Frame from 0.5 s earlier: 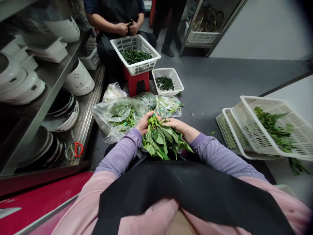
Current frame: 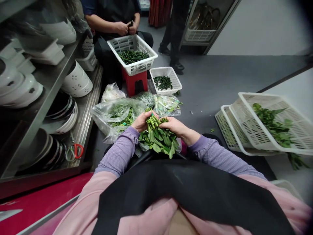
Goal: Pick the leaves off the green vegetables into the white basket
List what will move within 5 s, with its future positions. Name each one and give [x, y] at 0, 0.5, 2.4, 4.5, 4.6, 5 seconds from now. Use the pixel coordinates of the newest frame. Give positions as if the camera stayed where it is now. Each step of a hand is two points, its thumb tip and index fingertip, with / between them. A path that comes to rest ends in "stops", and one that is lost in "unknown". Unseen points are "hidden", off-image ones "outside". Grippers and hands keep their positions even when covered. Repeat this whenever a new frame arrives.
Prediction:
banded bunch of leafy greens: [157, 133] [157, 136] [155, 123] [156, 128] stops
handful of picked green leaves: [171, 139] [178, 141] hidden hidden hidden hidden

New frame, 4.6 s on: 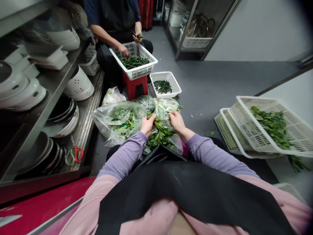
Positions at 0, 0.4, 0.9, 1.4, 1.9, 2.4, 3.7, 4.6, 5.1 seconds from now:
handful of picked green leaves: hidden hidden [172, 137] [171, 133] [178, 120] [167, 133] hidden hidden [170, 134]
left hand: [157, 113]/[154, 115] [158, 114]/[155, 117] [161, 119]/[160, 118] [160, 116]/[157, 117] [157, 113]/[154, 115] [158, 112]/[154, 115] [155, 112]/[153, 117] [151, 108]/[150, 113] [153, 110]/[152, 115]

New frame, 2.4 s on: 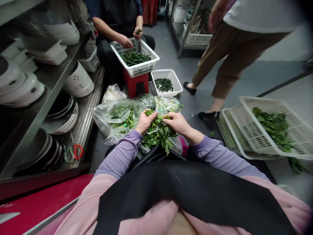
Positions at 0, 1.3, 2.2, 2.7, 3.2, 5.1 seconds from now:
left hand: [158, 112]/[153, 115] [155, 112]/[153, 117] [151, 108]/[150, 113] [153, 110]/[152, 115] stops
right hand: [162, 121]/[163, 122] [160, 122]/[164, 124] [158, 126]/[159, 125] [160, 124]/[160, 124] [163, 123]/[162, 124] [160, 122]/[158, 119]

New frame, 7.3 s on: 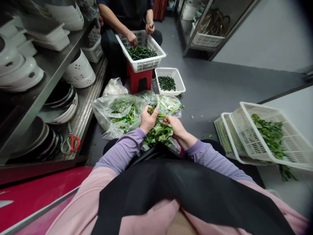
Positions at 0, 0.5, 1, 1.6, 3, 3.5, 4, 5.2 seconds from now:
banded bunch of leafy greens: [156, 127] [157, 127] [158, 128] [160, 130] [135, 113] [144, 110] hidden hidden
handful of picked green leaves: [166, 132] [169, 131] [167, 136] [169, 137] [220, 119] [290, 124] hidden hidden
clear plastic bag of greens: [160, 142] [160, 142] [160, 142] [160, 142] [160, 142] [160, 142] [161, 131] [161, 129]
left hand: [158, 109]/[153, 112] [150, 103]/[151, 111] [155, 107]/[155, 114] [158, 109]/[157, 115] [140, 113]/[136, 107] [157, 111]/[155, 113] [151, 133]/[150, 132] unknown
right hand: [167, 116]/[167, 121] [164, 122]/[160, 120] [158, 126]/[158, 125] [162, 128]/[159, 126] [242, 114]/[236, 115] outside [170, 146]/[163, 144] [172, 123]/[172, 114]

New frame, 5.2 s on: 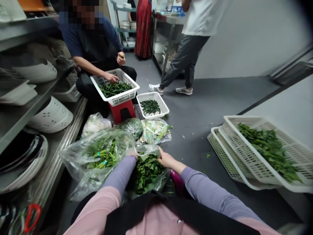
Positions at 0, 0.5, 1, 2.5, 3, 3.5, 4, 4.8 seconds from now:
banded bunch of leafy greens: hidden [144, 171] [141, 179] [129, 193] [131, 195] [126, 197] [129, 185] [127, 193]
handful of picked green leaves: hidden hidden hidden hidden hidden hidden [135, 160] [137, 177]
clear plastic bag of greens: [148, 168] [148, 183] [140, 202] stops
right hand: [159, 161]/[158, 148] [163, 167]/[162, 162] [146, 189]/[146, 168] [135, 183]/[136, 182] [130, 184]/[133, 186] [127, 180]/[130, 186] [137, 160]/[137, 163] [127, 181]/[127, 175]

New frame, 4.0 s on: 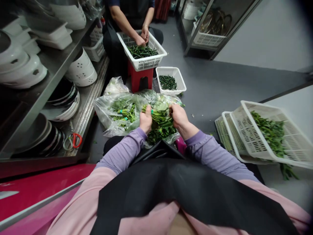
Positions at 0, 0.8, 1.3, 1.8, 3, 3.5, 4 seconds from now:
banded bunch of leafy greens: [158, 121] [158, 125] [156, 127] [158, 123] [159, 130] [158, 126] [161, 124]
handful of picked green leaves: [165, 106] [166, 117] [168, 114] [171, 112] [177, 132] [171, 124] [205, 101]
left hand: [150, 106]/[153, 112] [153, 106]/[156, 114] [156, 108]/[155, 114] [153, 105]/[156, 114] [162, 111]/[161, 119] [158, 109]/[158, 116] [151, 105]/[154, 113]
right hand: [167, 106]/[166, 109] [158, 118]/[158, 115] [160, 119]/[160, 118] [177, 100]/[173, 104] [164, 121]/[166, 125] [162, 118]/[165, 122] [224, 85]/[216, 92]

